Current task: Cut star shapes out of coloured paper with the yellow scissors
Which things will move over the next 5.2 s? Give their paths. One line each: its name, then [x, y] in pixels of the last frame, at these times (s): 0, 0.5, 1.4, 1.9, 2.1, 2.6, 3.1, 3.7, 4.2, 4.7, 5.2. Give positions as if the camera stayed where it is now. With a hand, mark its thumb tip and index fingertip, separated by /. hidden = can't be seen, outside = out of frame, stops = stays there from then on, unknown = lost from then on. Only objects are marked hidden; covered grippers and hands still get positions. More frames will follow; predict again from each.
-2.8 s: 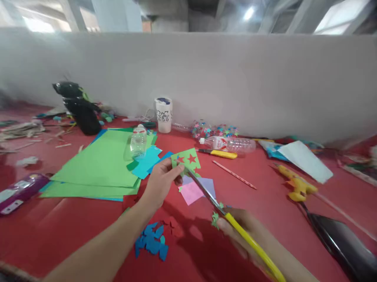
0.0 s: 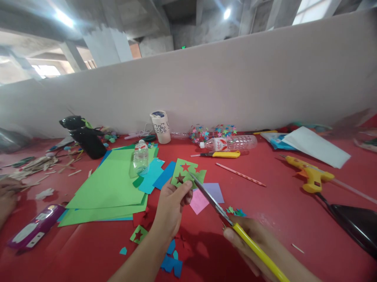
yellow-handled scissors: [234, 226] [233, 224] [235, 229] [238, 227] [240, 225] [240, 222] [247, 218] [244, 221] [245, 221] [243, 222] [242, 224]
light green paper piece with several star cut-outs: [188, 173] [188, 167] [191, 169] [194, 170] [195, 171] stops
right hand: [216, 224]/[235, 242] [213, 224]/[235, 239] [214, 228]/[233, 243] [224, 229]/[239, 245] [224, 229]/[243, 244] [227, 227]/[245, 245] [234, 223]/[255, 242] [231, 225]/[249, 246] [228, 223]/[248, 242] [223, 223]/[247, 242] [224, 225]/[239, 243]

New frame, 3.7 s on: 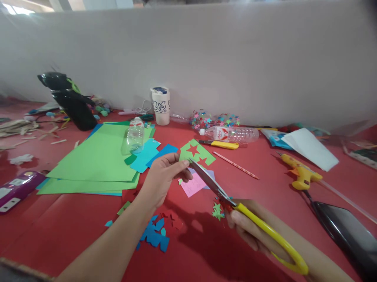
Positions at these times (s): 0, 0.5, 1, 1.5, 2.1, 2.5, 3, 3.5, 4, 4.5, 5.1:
yellow-handled scissors: [237, 207] [238, 207] [236, 208] [235, 209] [235, 209] [248, 204] [239, 206] [239, 204] [242, 206] [241, 206] [236, 207]
right hand: [225, 209]/[237, 229] [221, 207]/[237, 226] [217, 207]/[236, 226] [218, 209]/[228, 226] [214, 211]/[232, 226] [227, 212]/[251, 224] [222, 209]/[239, 222] [225, 205]/[240, 223] [227, 210]/[243, 227] [226, 211]/[243, 227] [224, 210]/[231, 227]

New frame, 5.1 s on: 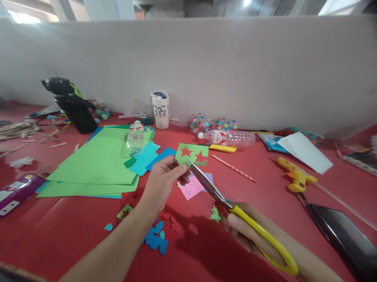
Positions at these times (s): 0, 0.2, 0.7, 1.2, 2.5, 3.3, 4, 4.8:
yellow-handled scissors: [233, 209] [231, 209] [226, 213] [226, 211] [227, 211] [232, 211] [233, 210] [230, 212]
right hand: [222, 212]/[229, 229] [216, 209]/[223, 229] [210, 211]/[220, 230] [211, 211]/[222, 229] [210, 213]/[227, 225] [220, 214]/[232, 231] [217, 210]/[228, 228] [215, 212]/[225, 230]

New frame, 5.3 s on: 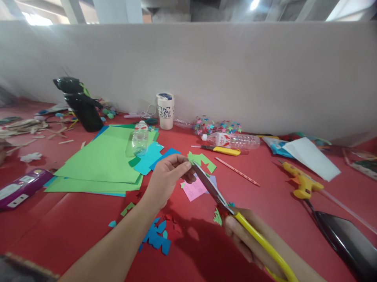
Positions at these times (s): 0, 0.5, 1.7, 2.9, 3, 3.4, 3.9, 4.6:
right hand: [221, 214]/[229, 232] [221, 215]/[229, 232] [219, 216]/[228, 232] [215, 213]/[224, 234] [214, 213]/[223, 234] [216, 212]/[222, 232] [210, 214]/[226, 230] [209, 214]/[225, 230]

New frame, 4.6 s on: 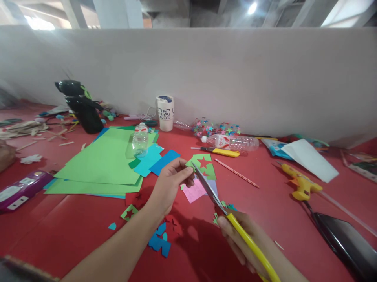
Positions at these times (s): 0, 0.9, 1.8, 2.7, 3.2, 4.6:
light green paper piece with several star cut-outs: [202, 166] [195, 165] [189, 156] [186, 156] [189, 159] [191, 158]
left hand: [194, 168]/[191, 171] [190, 167]/[187, 167] [187, 165]/[185, 164] [186, 162]/[184, 167] [190, 164]/[188, 169] [192, 165]/[190, 169]

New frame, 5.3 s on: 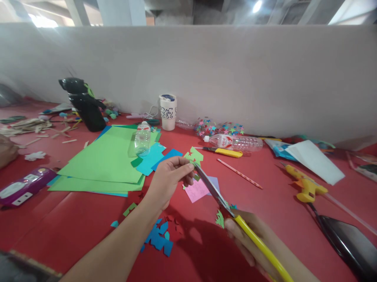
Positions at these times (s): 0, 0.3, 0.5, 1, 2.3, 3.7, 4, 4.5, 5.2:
light green paper piece with several star cut-outs: [194, 157] [193, 158] [193, 158] [192, 158] [195, 162] [202, 171] stops
right hand: [220, 216]/[233, 234] [218, 218]/[235, 233] [220, 216]/[235, 234] [216, 217]/[232, 233] [220, 218]/[238, 233] [221, 217]/[225, 237] [215, 216]/[229, 236] [220, 216]/[219, 238] [209, 217]/[223, 235]

